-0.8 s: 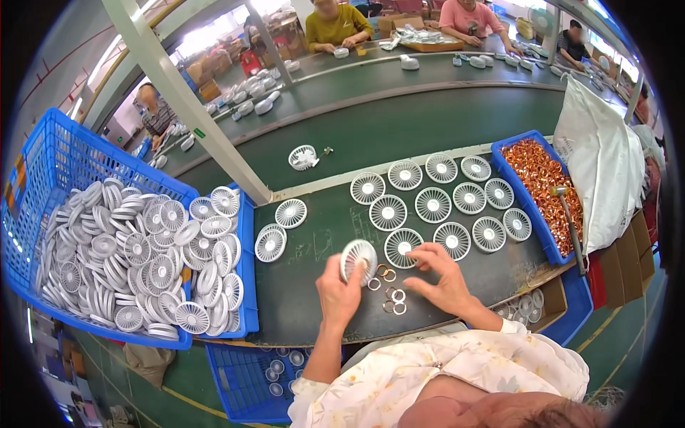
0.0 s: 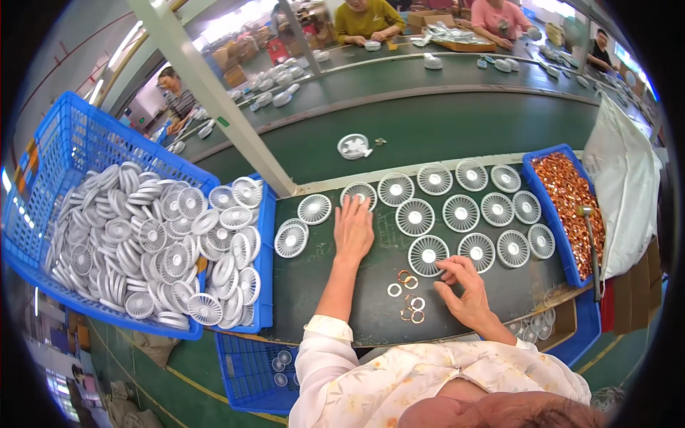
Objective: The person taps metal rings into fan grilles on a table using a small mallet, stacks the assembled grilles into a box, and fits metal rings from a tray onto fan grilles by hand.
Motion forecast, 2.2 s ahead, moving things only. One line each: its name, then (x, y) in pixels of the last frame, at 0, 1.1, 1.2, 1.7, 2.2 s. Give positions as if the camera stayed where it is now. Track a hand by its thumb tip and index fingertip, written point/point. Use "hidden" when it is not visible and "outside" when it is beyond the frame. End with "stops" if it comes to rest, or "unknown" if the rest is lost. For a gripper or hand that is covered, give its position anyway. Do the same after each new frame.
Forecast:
white round fan grille: (314, 209) (337, 271) (339, 278) (352, 281) (384, 271)
copper metal ring: (404, 276) hidden hidden (404, 278) (421, 269)
left hand: (368, 215)/(365, 197) (342, 273)/(332, 267) (342, 277)/(333, 272) (351, 280)/(345, 273) (379, 272)/(373, 261)
right hand: (439, 286)/(439, 265) (392, 294)/(395, 289) (389, 291)/(392, 285) (403, 276)/(399, 272) (420, 265)/(416, 260)

